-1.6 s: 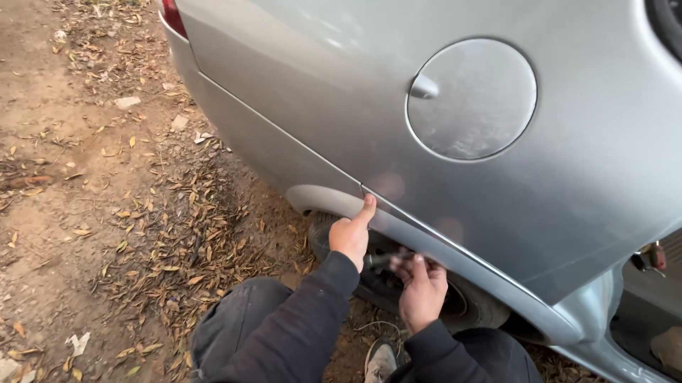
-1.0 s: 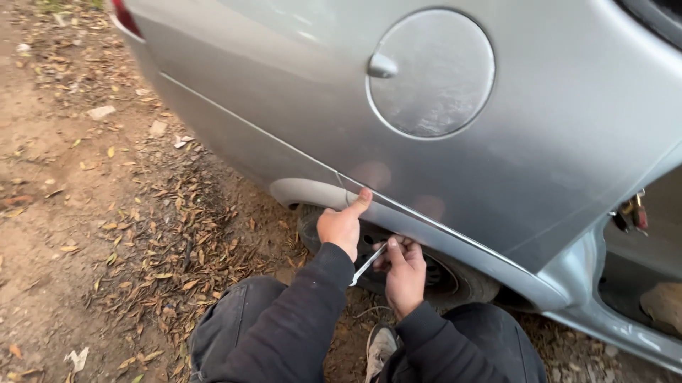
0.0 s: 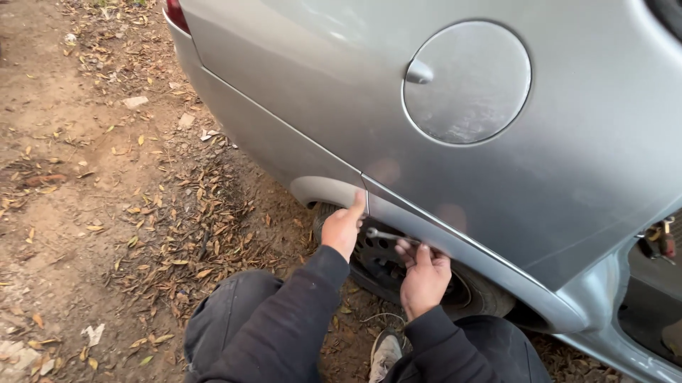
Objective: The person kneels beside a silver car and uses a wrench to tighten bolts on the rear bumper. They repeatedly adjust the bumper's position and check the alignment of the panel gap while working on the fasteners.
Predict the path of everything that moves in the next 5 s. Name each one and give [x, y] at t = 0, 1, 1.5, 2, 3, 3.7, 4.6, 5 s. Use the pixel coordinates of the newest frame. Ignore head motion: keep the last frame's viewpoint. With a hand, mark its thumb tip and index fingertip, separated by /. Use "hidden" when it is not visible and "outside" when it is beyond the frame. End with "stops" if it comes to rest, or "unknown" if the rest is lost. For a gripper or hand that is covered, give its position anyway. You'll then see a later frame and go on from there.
silver metal wrench: [393, 237] hidden hidden hidden hidden [391, 303] [383, 305] [382, 302]
left hand: [362, 196]/[362, 221] [368, 218]/[372, 211] [363, 220]/[361, 219] [362, 223]/[363, 221] [391, 231]/[391, 224] [366, 205]/[370, 195] [371, 222]/[367, 209] [368, 206]/[361, 203]
right hand: [425, 242]/[422, 236] [387, 226]/[396, 204] [391, 223]/[394, 197] [391, 218]/[396, 193] [413, 240]/[413, 231] [417, 319]/[416, 317] [400, 311]/[399, 311] [401, 312]/[398, 312]

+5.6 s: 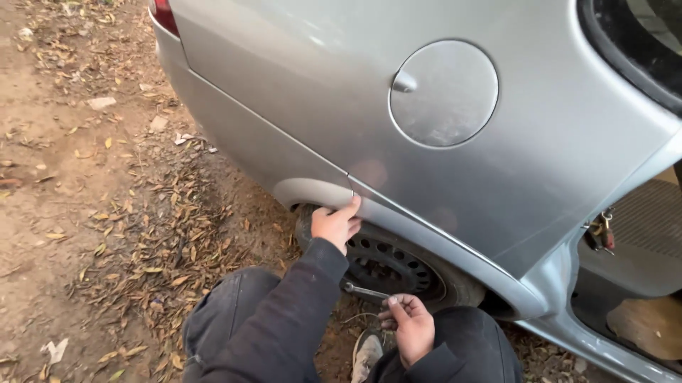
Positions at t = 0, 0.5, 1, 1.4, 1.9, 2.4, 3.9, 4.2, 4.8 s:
left hand: [358, 200]/[354, 200] [358, 184]/[316, 188] [372, 205]/[339, 195] [380, 210]/[355, 175] [372, 187]/[341, 173] [361, 240]/[329, 205] [365, 252]/[367, 252] [354, 236]/[357, 231] [354, 238]/[355, 233]
right hand: [392, 303]/[389, 305] [390, 298]/[387, 300] [390, 299]/[387, 300] [378, 295]/[377, 297] [384, 293]/[383, 295] [379, 299]/[382, 298] [377, 238]/[383, 228] [377, 240]/[387, 214] [385, 234]/[388, 220]

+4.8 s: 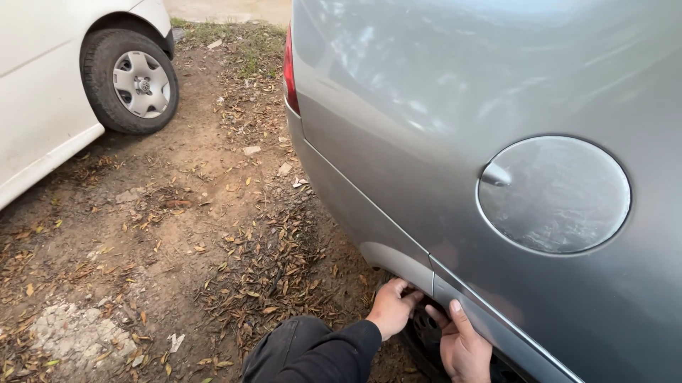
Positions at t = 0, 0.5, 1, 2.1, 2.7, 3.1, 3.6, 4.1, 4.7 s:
left hand: [421, 296]/[424, 290] [417, 285]/[416, 279] [417, 286]/[415, 281] [416, 289]/[415, 283] [420, 287]/[421, 282] [417, 286]/[417, 276] [421, 288]/[421, 280] [420, 290]/[420, 281] [419, 292]/[418, 286]
right hand: [456, 303]/[463, 287] [454, 307]/[470, 286] [459, 308]/[462, 278] [462, 308]/[451, 272] [457, 304]/[459, 276] [458, 305]/[456, 275] [464, 301]/[462, 281] stops

